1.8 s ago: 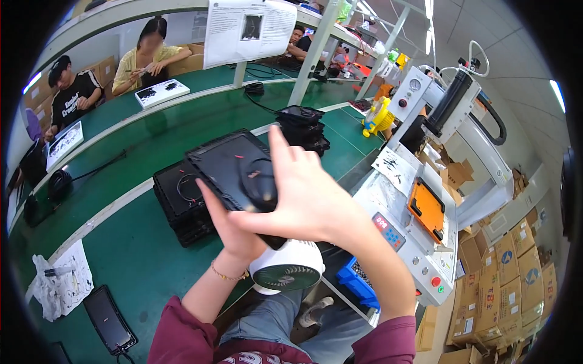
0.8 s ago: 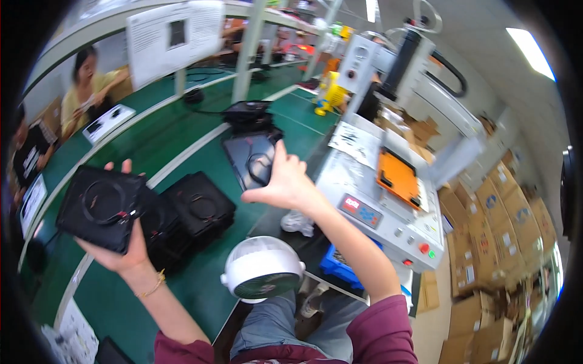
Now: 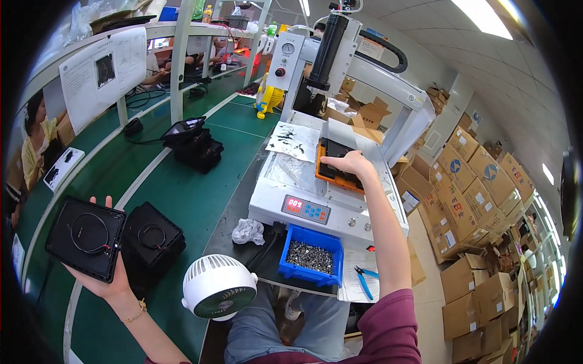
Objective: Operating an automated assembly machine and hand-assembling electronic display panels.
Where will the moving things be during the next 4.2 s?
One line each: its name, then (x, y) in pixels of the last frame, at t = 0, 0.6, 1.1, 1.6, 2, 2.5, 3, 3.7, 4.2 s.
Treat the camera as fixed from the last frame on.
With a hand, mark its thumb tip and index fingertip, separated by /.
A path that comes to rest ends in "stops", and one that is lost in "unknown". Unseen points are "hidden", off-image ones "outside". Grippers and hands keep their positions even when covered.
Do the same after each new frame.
black panel with coiled cable: (87, 238) (106, 229) (152, 232) (186, 242) (183, 242) (213, 250) (300, 278) (298, 285) (247, 269)
left hand: (58, 241)/(76, 205) (76, 227)/(98, 194) (116, 226)/(151, 194) (139, 236)/(193, 207) (134, 234)/(193, 207) (170, 242)/(219, 217) (255, 262)/(316, 263) (266, 282)/(308, 279) unknown
right hand: (322, 161)/(355, 156) (330, 152)/(365, 147) (387, 246)/(397, 235) (374, 176)/(374, 165) (348, 157)/(344, 150) (398, 238)/(401, 227) (396, 246)/(401, 235) (346, 307)/(320, 301) (305, 333)/(290, 328)

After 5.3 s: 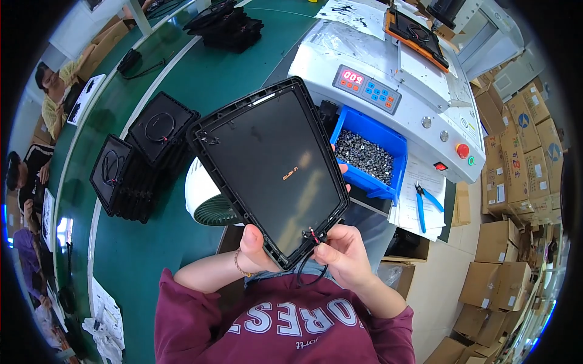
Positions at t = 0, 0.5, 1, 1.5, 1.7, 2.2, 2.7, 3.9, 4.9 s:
black panel with coiled cable: (271, 171) (264, 174) (262, 173) (251, 169) (249, 172) (250, 177) (264, 179) (149, 285) (149, 285)
left hand: (240, 223)/(313, 140) (248, 241)/(312, 143) (245, 237)/(307, 146) unknown
right hand: (316, 251)/(309, 243) (316, 251)/(311, 246) (314, 248)/(310, 248) (310, 239)/(304, 238) (307, 240)/(303, 242) (311, 244)/(308, 243) (321, 243)/(317, 238) (327, 224)/(302, 223) (304, 247)/(291, 239)

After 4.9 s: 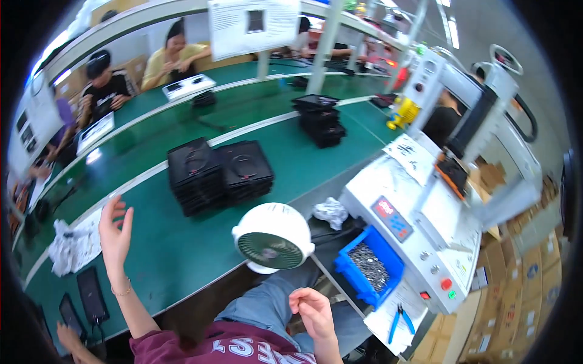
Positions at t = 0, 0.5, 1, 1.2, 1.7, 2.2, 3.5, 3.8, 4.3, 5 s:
black panel with coiled cable: (453, 173) (453, 173) (453, 173) (453, 173) (453, 173) (453, 173) (450, 198) (454, 198) (251, 119) (187, 120)
left hand: (128, 211)/(120, 196) (292, 163)/(297, 147) (299, 273)/(335, 242) (297, 260)/(326, 220) (299, 261)/(320, 220) (299, 261)/(320, 222) (302, 260)/(324, 219) (328, 216)/(354, 184) (215, 119)/(269, 104) (145, 130)/(174, 105)
right hand: (299, 306)/(293, 296) (386, 294)/(389, 285) (379, 274)/(379, 274) (370, 269)/(370, 274) (369, 267)/(369, 268) (370, 265)/(369, 270) (448, 179)/(465, 203) (447, 182)/(466, 202) (249, 138)/(298, 90) (235, 192)/(270, 148)

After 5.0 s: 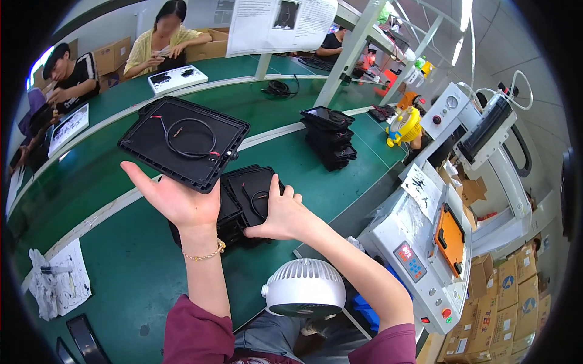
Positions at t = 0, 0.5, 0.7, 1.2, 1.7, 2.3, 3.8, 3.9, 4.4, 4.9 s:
black panel with coiled cable: (184, 143) (227, 140) (248, 145) (251, 148) (265, 151) (331, 198) (408, 297) (406, 296) (399, 291) (389, 290)
black panel with coiled cable: (255, 194) (454, 214) (457, 238) (458, 236) (456, 240) (459, 233) stops
left hand: (126, 163)/(167, 122) (173, 141)/(209, 122) (195, 139)/(230, 126) (200, 139)/(233, 129) (215, 138)/(244, 129) (288, 168)/(336, 155) (350, 283)/(399, 271) (351, 288)/(397, 270) (352, 311)/(389, 259) (342, 329)/(386, 267)
right hand: (246, 234)/(282, 177) (434, 216)/(470, 213) (445, 232)/(470, 237) (440, 229)/(459, 235) (453, 226)/(467, 231) (435, 327)/(446, 322) outside/(360, 358) (357, 363)/(353, 347) (355, 346)/(354, 347) (351, 345)/(351, 339)

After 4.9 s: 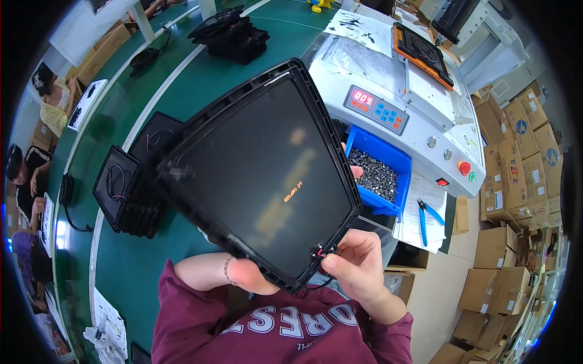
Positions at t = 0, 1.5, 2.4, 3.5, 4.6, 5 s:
black panel with coiled cable: (260, 175) (242, 189) outside outside hidden hidden
left hand: (208, 271)/(296, 132) (215, 249)/(286, 138) (138, 331)/(144, 339) (131, 290)/(106, 287) (373, 277)/(390, 258) (317, 276)/(329, 269)
right hand: (321, 263)/(320, 252) (335, 254)/(332, 239) (331, 243)/(320, 228) (350, 232)/(348, 224) (365, 177)/(367, 172) (364, 188)/(364, 183)

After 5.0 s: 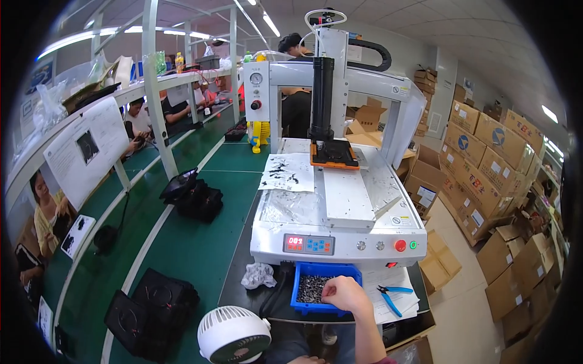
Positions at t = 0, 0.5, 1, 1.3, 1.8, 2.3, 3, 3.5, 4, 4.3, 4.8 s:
black panel with coiled cable: (334, 152) (334, 152) (334, 152) (334, 152) (334, 152) (334, 152) (334, 152) (333, 183) (183, 237) (113, 300) (86, 309)
left hand: outside outside/(298, 354) outside/(299, 360) outside/(298, 361) outside/(298, 363) outside/(298, 363) outside/(298, 358) (322, 360)/(331, 347) (134, 308)/(156, 269) (93, 315)/(101, 274) (71, 333)/(66, 290)
right hand: (327, 298)/(326, 294) (324, 287)/(326, 286) (321, 289)/(329, 290) (326, 285)/(327, 283) (327, 286)/(327, 282) (324, 286)/(328, 285) (367, 154)/(373, 162) (315, 184)/(350, 166) (184, 257)/(209, 182) (121, 300)/(116, 233) (176, 325)/(162, 269)

